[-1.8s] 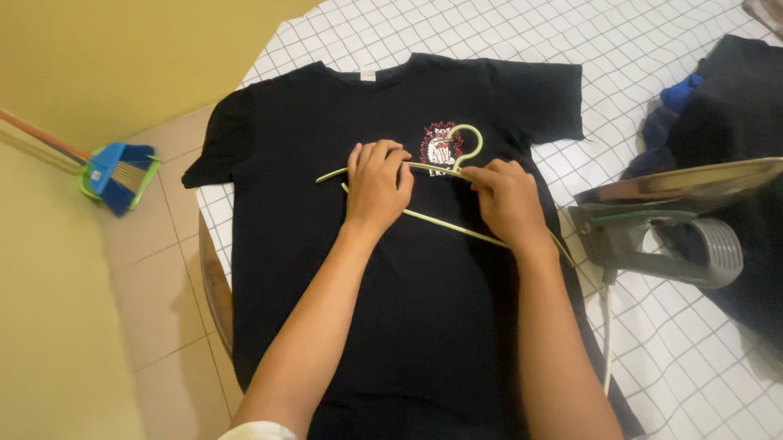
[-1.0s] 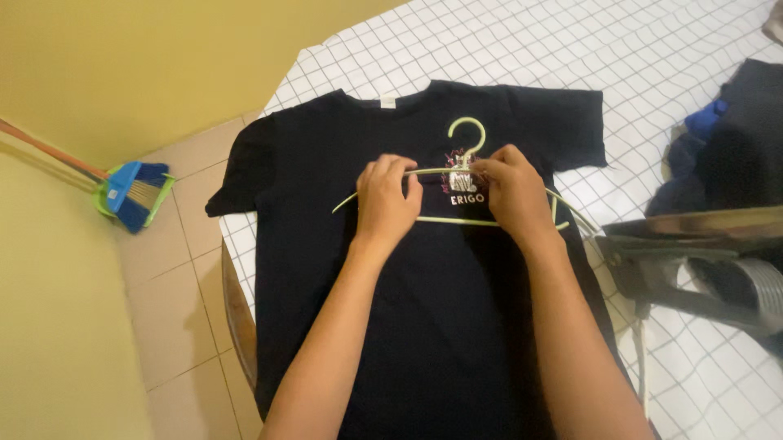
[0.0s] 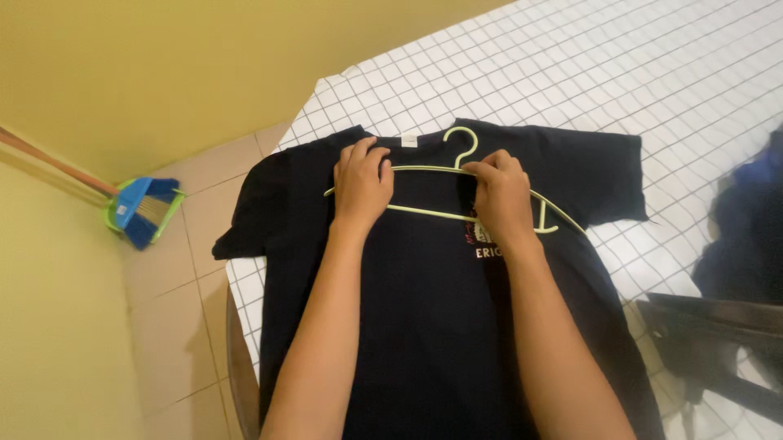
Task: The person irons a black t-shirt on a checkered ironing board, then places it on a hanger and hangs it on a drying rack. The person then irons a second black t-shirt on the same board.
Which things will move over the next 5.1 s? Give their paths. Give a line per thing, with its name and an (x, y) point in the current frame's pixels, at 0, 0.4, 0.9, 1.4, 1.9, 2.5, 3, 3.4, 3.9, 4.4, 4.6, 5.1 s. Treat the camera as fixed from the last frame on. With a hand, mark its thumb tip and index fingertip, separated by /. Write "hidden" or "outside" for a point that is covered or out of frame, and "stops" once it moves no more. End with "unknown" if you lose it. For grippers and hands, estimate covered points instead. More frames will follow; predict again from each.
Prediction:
light green plastic hanger: (450, 189) (450, 183) (467, 175) (484, 164) (487, 144) (464, 108) (489, 117) (591, 94) (553, 137) (517, 151) (516, 160) (492, 170)
black ERIGO t-shirt: (440, 293) (440, 293) (440, 293) (440, 293) (448, 304) (448, 313) (453, 311) (462, 312) (459, 317) (459, 320) (460, 325) (466, 328)
left hand: (388, 159)/(386, 148) (395, 159)/(391, 145) (395, 155)/(385, 137) (379, 155)/(359, 127) (399, 141)/(393, 133) (423, 163)/(418, 145) (413, 156)/(410, 142) (394, 128)/(395, 120) (414, 138)/(418, 130) (437, 153)/(436, 146) (433, 155)/(432, 143) (445, 173)/(440, 157)
right hand: (483, 171)/(467, 164) (479, 166)/(464, 159) (502, 158)/(488, 150) (516, 161)/(513, 155) (502, 139)/(494, 146) (464, 141)/(476, 140) (498, 100)/(501, 125) (599, 88)/(596, 88) (561, 127)/(570, 130) (519, 137)/(514, 143) (524, 138)/(528, 159) (504, 150)/(505, 161)

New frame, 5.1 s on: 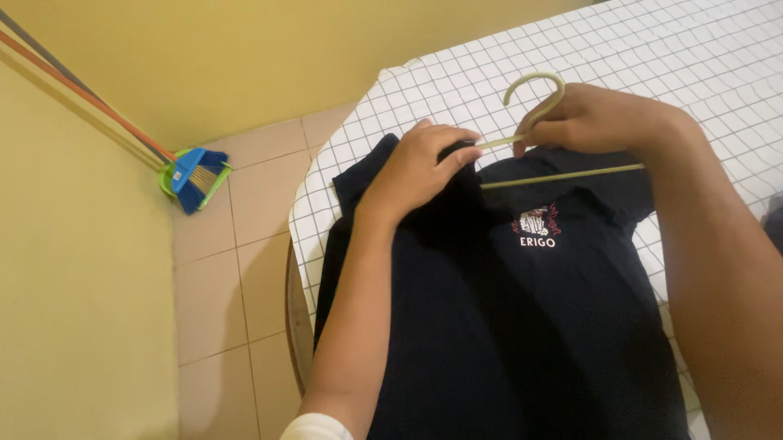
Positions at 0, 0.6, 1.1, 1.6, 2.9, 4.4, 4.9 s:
light green plastic hanger: (514, 156) (494, 170) (530, 141) (503, 154) (517, 149) (483, 144) (491, 147)
left hand: (475, 152)/(469, 140) (464, 161)/(452, 136) (401, 131)/(384, 101) (416, 187)/(413, 192) (431, 148)/(432, 140) (455, 147)/(473, 137) (455, 155)/(490, 126)
right hand: (526, 137)/(525, 149) (483, 163)/(484, 162) (523, 134)/(531, 141) (490, 140)/(507, 154) (506, 135)/(527, 153) (498, 141)/(495, 149) (494, 152)/(491, 154)

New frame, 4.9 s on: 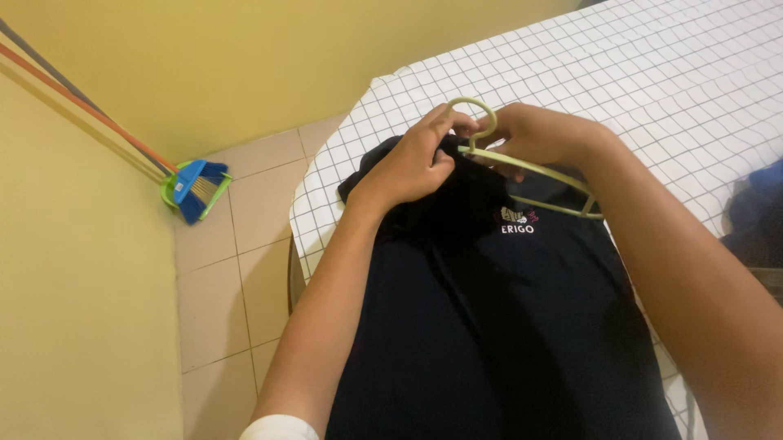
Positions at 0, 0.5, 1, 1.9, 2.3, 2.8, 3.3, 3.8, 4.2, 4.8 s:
light green plastic hanger: (477, 154) (481, 153) (457, 133) (434, 126) (469, 136) (460, 121) (439, 109) (430, 106) stops
black ERIGO t-shirt: (489, 293) (491, 296) (487, 294) (475, 291) (489, 297) (496, 291) (479, 285) (467, 274) (465, 277) (472, 286)
left hand: (442, 163)/(475, 133) (483, 150)/(463, 141) (461, 131)/(436, 144) (431, 122)/(414, 131) (470, 135)/(454, 138) (463, 122)/(444, 124) (459, 126)/(440, 121) (446, 119)/(428, 113) stops
right hand: (481, 158)/(479, 160) (477, 146)/(480, 140) (552, 139)/(549, 139) (561, 146)/(558, 139) (545, 131)/(542, 125) (525, 128)/(522, 102) (492, 132)/(496, 110) (533, 116)/(560, 104) (542, 125)/(559, 122) (516, 139)/(538, 115)

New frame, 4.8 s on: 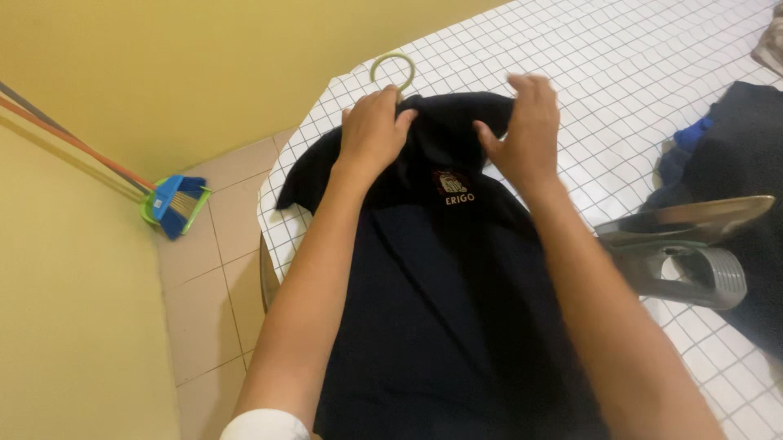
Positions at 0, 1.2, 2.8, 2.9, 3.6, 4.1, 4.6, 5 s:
light green plastic hanger: (400, 95) (452, 60) hidden hidden hidden hidden hidden outside
black ERIGO t-shirt: (447, 269) (440, 248) outside outside outside outside outside outside
left hand: (415, 110)/(399, 97) (368, 70)/(357, 64) outside outside outside outside outside outside
right hand: (482, 123)/(499, 98) (538, 74)/(535, 67) unknown

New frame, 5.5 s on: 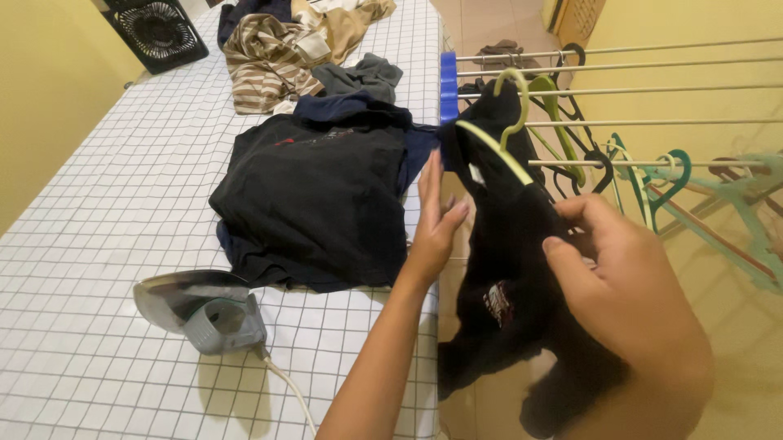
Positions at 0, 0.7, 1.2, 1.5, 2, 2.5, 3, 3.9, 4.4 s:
light green plastic hanger: (502, 152) (510, 183) (479, 189) (474, 180) (487, 177) (492, 184) (495, 183) (453, 199) (453, 199)
black ERIGO t-shirt: (520, 287) (529, 302) (495, 292) (478, 267) (483, 250) (476, 207) (476, 216) (443, 246) (443, 246)
black Palazzo t-shirt: (312, 202) (312, 202) (312, 202) (312, 202) (312, 202) (312, 202) (312, 202) (310, 192) (298, 182)
left hand: (467, 207)/(443, 157) (499, 209)/(490, 193) (476, 210)/(475, 190) (479, 212)/(481, 192) (483, 214)/(494, 203) (498, 227)/(495, 213) (494, 228)/(496, 215) (348, 247)/(332, 228) (330, 260)/(303, 230)
right hand: (549, 241)/(550, 219) (576, 289)/(578, 254) (496, 230)/(503, 219) (484, 218)/(492, 212) (492, 213)/(502, 208) (497, 223)/(500, 217) (500, 220)/(505, 217) (355, 285)/(347, 249) (323, 225)/(323, 219)

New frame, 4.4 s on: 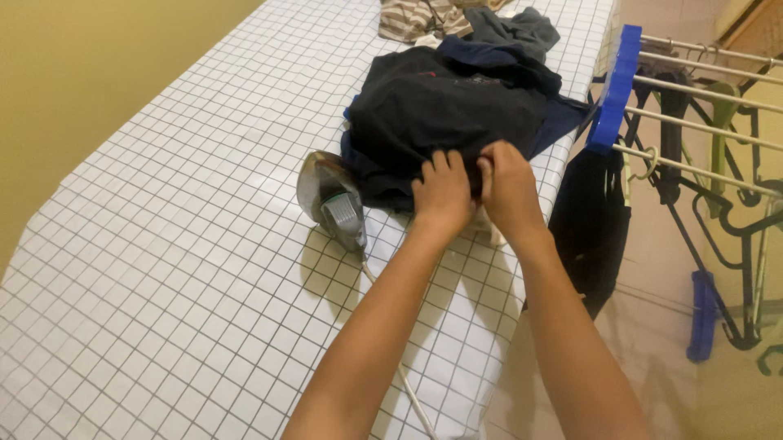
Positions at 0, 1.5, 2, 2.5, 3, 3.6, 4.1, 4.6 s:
black Palazzo t-shirt: (440, 120) (184, 112) (206, 171) (165, 166) outside (183, 193) (203, 213) (203, 213)
left hand: (467, 199)/(452, 162) outside outside/(5, 179) outside outside (131, 258)/(150, 247) (168, 223)/(130, 208) (159, 213)/(121, 198)

